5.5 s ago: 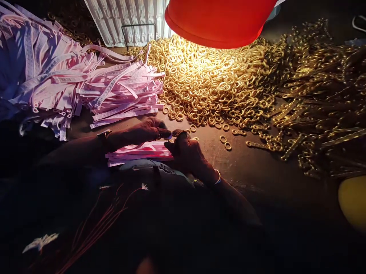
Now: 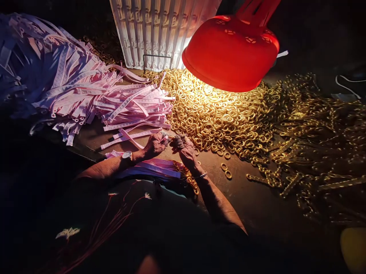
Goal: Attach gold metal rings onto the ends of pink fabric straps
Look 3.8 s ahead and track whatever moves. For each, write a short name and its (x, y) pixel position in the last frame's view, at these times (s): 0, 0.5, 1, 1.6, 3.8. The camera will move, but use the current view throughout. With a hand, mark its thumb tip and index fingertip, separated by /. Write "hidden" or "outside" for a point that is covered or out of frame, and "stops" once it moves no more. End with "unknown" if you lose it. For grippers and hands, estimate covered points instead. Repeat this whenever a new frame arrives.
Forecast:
handful of gold metal rings: (176, 142) (174, 142) (175, 140) hidden (169, 177)
left hand: (169, 139)/(167, 144) (168, 146)/(162, 145) (170, 143)/(165, 143) (171, 136)/(166, 136) (169, 176)/(161, 178)

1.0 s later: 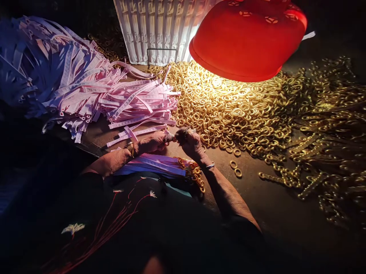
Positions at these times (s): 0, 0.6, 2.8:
handful of gold metal rings: (180, 136) hidden (174, 175)
left hand: (175, 140)/(170, 139) (176, 133)/(171, 133) (174, 173)/(166, 175)

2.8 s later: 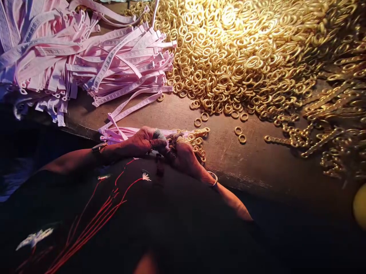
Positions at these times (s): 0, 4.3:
left hand: (171, 147)/(163, 150) (177, 103)/(176, 104)
right hand: (159, 146)/(166, 148) (186, 88)/(191, 93)

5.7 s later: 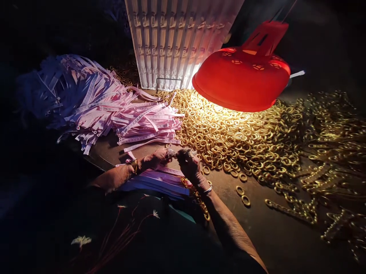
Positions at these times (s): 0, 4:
left hand: (178, 154)/(173, 156) (173, 173)/(171, 170)
right hand: (179, 153)/(179, 155) (270, 189)/(270, 185)

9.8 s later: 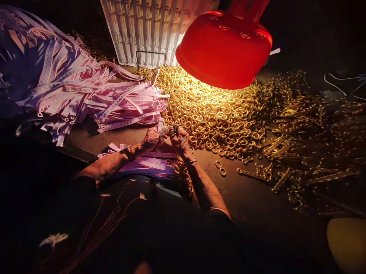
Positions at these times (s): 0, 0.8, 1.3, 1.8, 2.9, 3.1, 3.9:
left hand: (171, 134)/(169, 133) (168, 139)/(163, 140) (170, 127)/(166, 128) (174, 130)/(163, 132) (176, 147)/(167, 147) (173, 167)/(165, 168) (176, 170)/(168, 172)
right hand: (171, 128)/(173, 134) (168, 135)/(170, 138) (192, 119)/(189, 123) (177, 127)/(176, 131) (167, 153)/(171, 151) (164, 170)/(169, 168) (158, 173)/(165, 177)

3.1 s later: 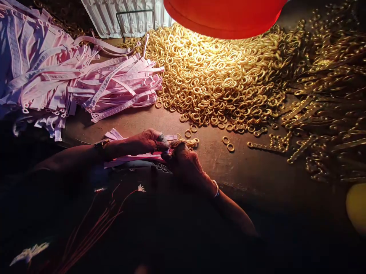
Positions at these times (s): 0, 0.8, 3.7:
left hand: (173, 149)/(164, 151) (175, 152)/(168, 155) (161, 123)/(158, 121)
right hand: (163, 154)/(170, 151) (158, 157)/(167, 160) unknown

